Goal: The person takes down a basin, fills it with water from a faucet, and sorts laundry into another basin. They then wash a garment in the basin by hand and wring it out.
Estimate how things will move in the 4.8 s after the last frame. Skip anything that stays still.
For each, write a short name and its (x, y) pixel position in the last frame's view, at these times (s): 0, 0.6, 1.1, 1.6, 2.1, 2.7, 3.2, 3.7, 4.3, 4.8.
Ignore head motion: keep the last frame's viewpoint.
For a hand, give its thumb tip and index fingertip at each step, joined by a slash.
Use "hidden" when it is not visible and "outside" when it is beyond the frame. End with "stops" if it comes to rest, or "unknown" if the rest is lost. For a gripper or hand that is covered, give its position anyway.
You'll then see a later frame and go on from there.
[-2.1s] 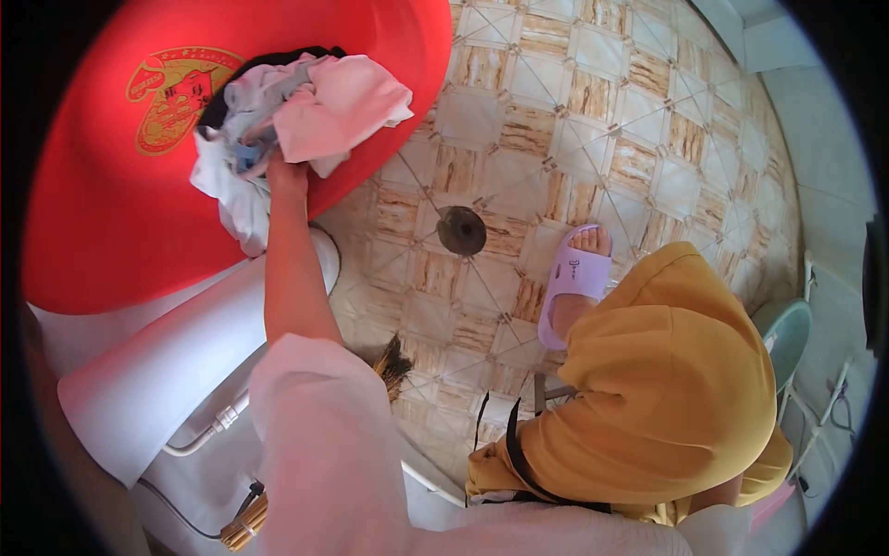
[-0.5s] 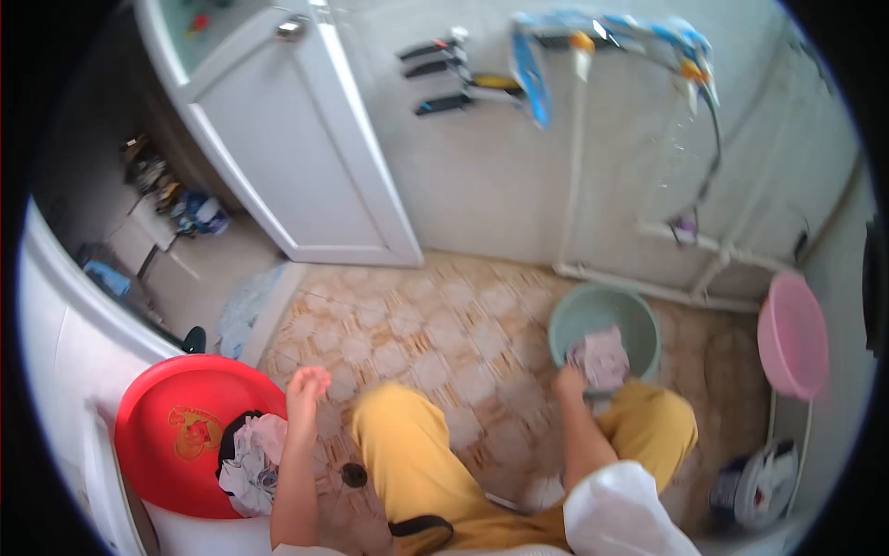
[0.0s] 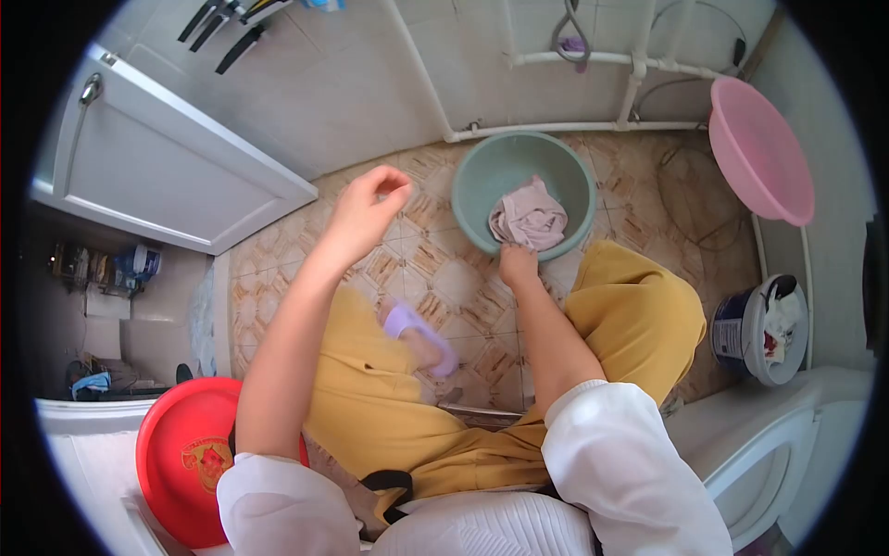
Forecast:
pale pink garment: (528, 217) (528, 217) (490, 210) (527, 206) (515, 186) (513, 161) (515, 202) (503, 193) stops
left hand: (407, 192)/(403, 189) (496, 245)/(493, 246) (485, 219)/(482, 214) (507, 209)/(503, 204) (482, 156)/(477, 157) (491, 182)/(488, 166) (465, 175)/(477, 181) (489, 181)/(486, 164) (486, 189)/(497, 176) (483, 181)/(497, 175)
right hand: (505, 261)/(505, 252) (536, 250)/(535, 239) (512, 231)/(510, 213) (539, 180)/(536, 178) (555, 182)/(559, 180) (526, 137)/(519, 135) (575, 171)/(576, 165) (518, 197)/(519, 192) (516, 190)/(521, 190) (528, 187)/(525, 189)

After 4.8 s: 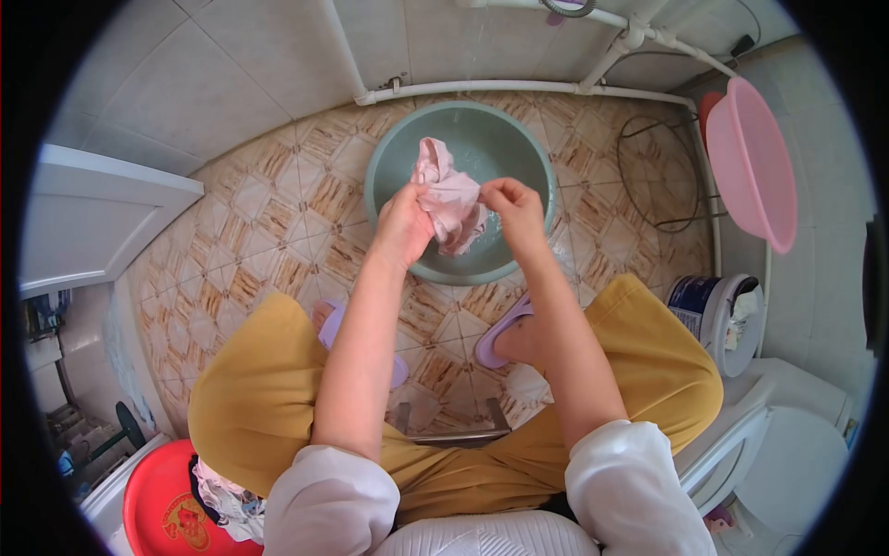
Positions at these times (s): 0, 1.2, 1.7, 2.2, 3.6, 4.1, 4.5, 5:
pale pink garment: (449, 199) (465, 215) (466, 209) (458, 211) (467, 203) (490, 197) (492, 205) (449, 199)
left hand: (425, 183)/(442, 169) (433, 190)/(438, 172) (449, 191)/(452, 178) (439, 197)/(441, 183) (444, 171)/(472, 169) (440, 195)/(437, 194) (477, 172)/(479, 176) (406, 144)/(417, 141)
right hand: (488, 189)/(483, 189) (496, 221)/(501, 209) (487, 216)/(485, 199) (474, 225)/(472, 206) (499, 190)/(497, 193) (584, 146)/(567, 137) (518, 159)/(502, 165) (494, 206)/(486, 198)

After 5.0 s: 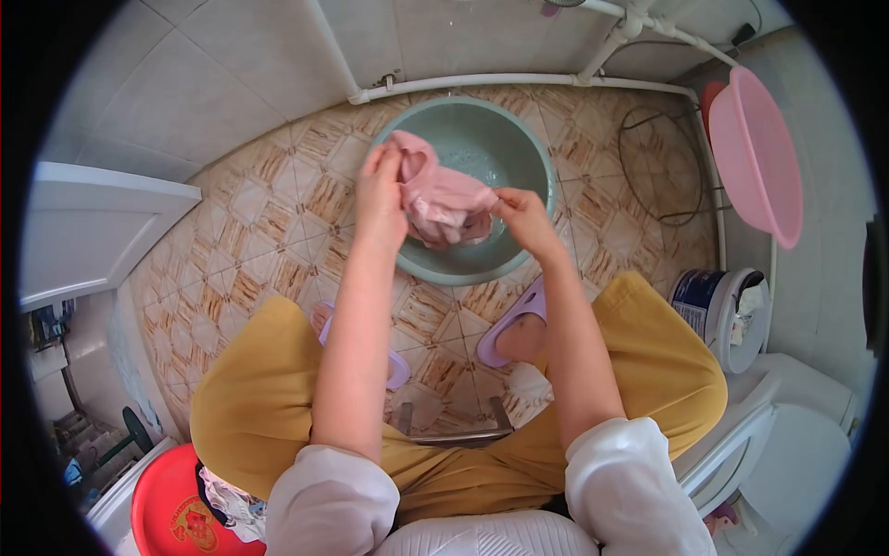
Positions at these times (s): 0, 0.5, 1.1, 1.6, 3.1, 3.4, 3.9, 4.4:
pale pink garment: (443, 199) (486, 205) (461, 195) (483, 199) (454, 211) (453, 223) (477, 218) (446, 165)
left hand: (396, 144)/(408, 141) (462, 184)/(462, 160) (453, 173)/(449, 158) (434, 175)/(448, 189) (437, 170)/(450, 176) (442, 213)/(433, 197) (397, 158)/(403, 157) (414, 116)/(424, 122)
right hand: (491, 205)/(483, 196) (501, 172)/(495, 183) (490, 204)/(500, 192) (430, 214)/(437, 211) (475, 195)/(477, 177) (481, 190)/(477, 191) (568, 190)/(564, 173) (529, 116)/(518, 128)

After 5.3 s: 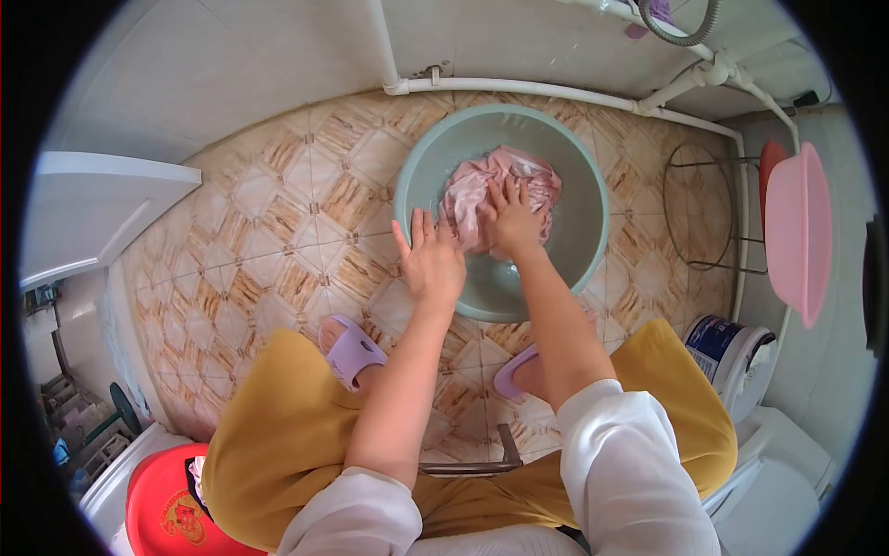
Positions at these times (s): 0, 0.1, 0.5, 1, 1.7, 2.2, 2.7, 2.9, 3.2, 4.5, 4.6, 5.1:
green plastic basin: (501, 211) (501, 211) (501, 211) (509, 192) stops
pale pink garment: (497, 195) (489, 196) (462, 221) (499, 205) (502, 205) (494, 194) (484, 191) (464, 195) (501, 217) (506, 194) (507, 194) (477, 212)
left hand: (450, 248)/(441, 220) (449, 248)/(441, 221) (452, 245)/(437, 218) (449, 208)/(433, 179) (485, 217)/(458, 192) (488, 210)/(472, 202) (456, 212)/(467, 216) (463, 200)/(483, 199) (491, 209)/(503, 203) (444, 213)/(446, 214) (448, 213)/(448, 215) (496, 210)/(508, 205)
right hand: (484, 208)/(492, 182) (500, 193)/(506, 170) (483, 220)/(486, 193) (579, 175)/(591, 156) (612, 147)/(611, 133) (514, 200)/(531, 171) (516, 204)/(533, 198) (469, 223)/(476, 227) (509, 191)/(520, 202) (478, 220)/(470, 196) (486, 211)/(481, 196) (489, 202)/(490, 215)

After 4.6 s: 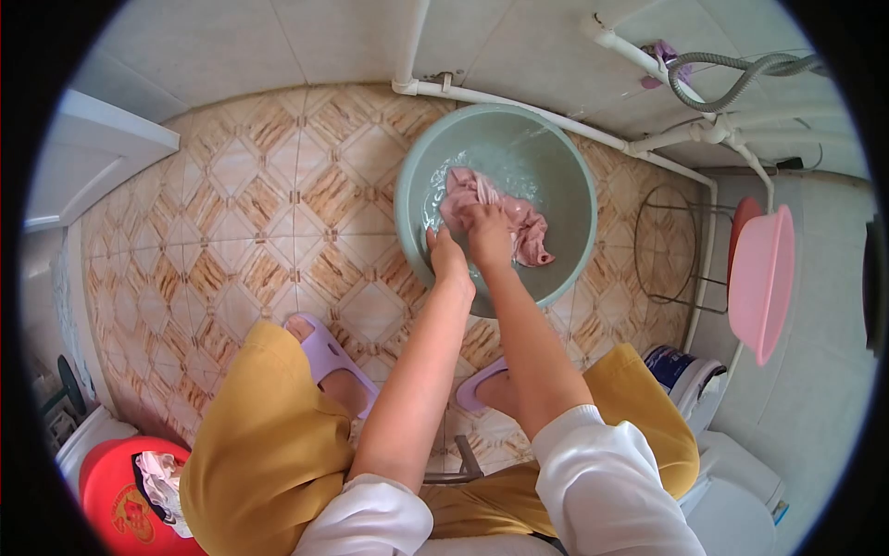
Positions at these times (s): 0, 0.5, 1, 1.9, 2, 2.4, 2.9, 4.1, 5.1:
pale pink garment: (495, 213) (472, 228) (507, 225) (522, 251) (518, 259) (510, 274) (515, 284) (492, 216) (472, 204)
left hand: (440, 224)/(436, 225) (494, 230)/(507, 227) (510, 248)/(511, 205) (491, 181)/(498, 163) (498, 178)/(507, 152) (530, 184)/(533, 126) (550, 192)/(555, 127) (469, 238)/(472, 209) (434, 238)/(428, 196)
right hand: (472, 227)/(469, 211) (489, 221)/(485, 233) (545, 217)/(534, 222) (546, 235)/(535, 242) (536, 241)/(524, 251) (513, 249)/(509, 264) (510, 249)/(506, 267) (471, 238)/(483, 205) (471, 246)/(473, 214)

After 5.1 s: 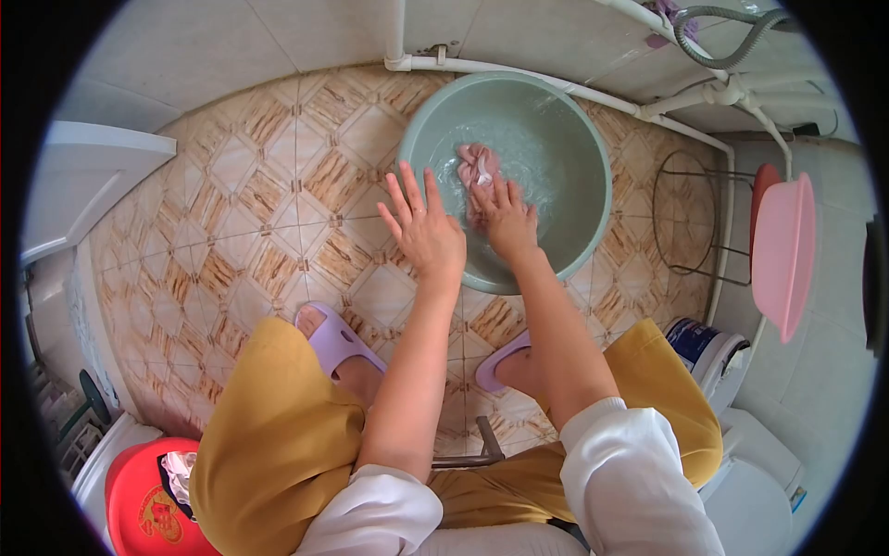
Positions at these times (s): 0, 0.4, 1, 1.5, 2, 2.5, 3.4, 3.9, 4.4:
pale pink garment: (479, 178) (486, 195) (526, 180) (485, 188) (483, 194) (546, 201) (522, 197) (483, 199) (507, 215)
left hand: (440, 216)/(429, 173) (442, 216)/(435, 187) (440, 216)/(437, 192) (443, 215)/(437, 194) (444, 214)/(437, 188) (504, 195)/(511, 178) (510, 170)/(508, 166) (515, 188)/(520, 182) (516, 198)/(522, 197)
right hand: (481, 222)/(481, 188) (501, 213)/(515, 203) (596, 166)/(602, 161) (490, 214)/(504, 177) (511, 194)/(517, 185) (565, 166)/(550, 177) (542, 166)/(527, 176) (521, 182)/(514, 206) (548, 167)/(543, 191)

